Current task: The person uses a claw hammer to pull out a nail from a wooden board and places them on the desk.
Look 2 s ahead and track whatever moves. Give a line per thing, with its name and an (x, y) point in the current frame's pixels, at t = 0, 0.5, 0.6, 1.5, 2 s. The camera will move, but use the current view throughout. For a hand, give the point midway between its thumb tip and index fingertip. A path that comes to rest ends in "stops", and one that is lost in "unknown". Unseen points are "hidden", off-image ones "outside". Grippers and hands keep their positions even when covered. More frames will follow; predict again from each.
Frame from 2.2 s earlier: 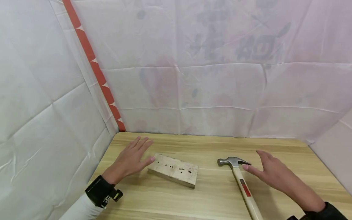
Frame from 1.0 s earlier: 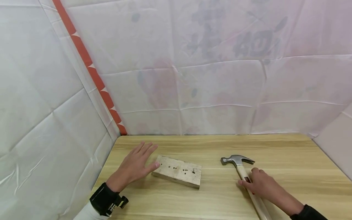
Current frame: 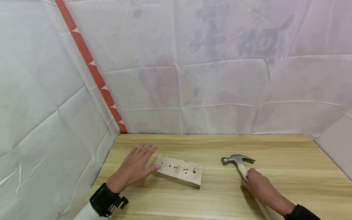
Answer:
claw hammer with wooden handle: (251, 183) (252, 180) (253, 180) (283, 175) (280, 177)
right hand: (255, 183) (257, 181) (256, 180) (269, 166) (262, 168)

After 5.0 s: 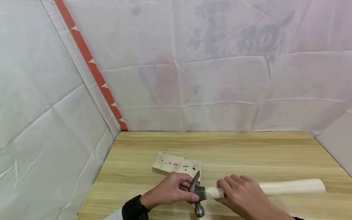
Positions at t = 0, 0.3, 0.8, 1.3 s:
claw hammer with wooden handle: (253, 190) (251, 177) (245, 160) (249, 157)
left hand: (203, 196) (201, 190) (199, 182) (200, 182)
right hand: (224, 194) (221, 197) (234, 218) (242, 179)

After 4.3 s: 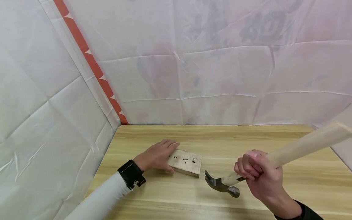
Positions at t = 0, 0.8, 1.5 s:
claw hammer with wooden handle: (269, 161) (255, 152) (221, 139)
right hand: (264, 163) (251, 155) (217, 142)

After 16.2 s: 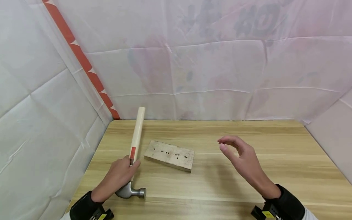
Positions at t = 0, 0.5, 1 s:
claw hammer with wooden handle: (134, 152) (135, 169) (137, 171)
left hand: (139, 167) (137, 186) (138, 190)
right hand: (228, 146) (227, 157) (231, 161)

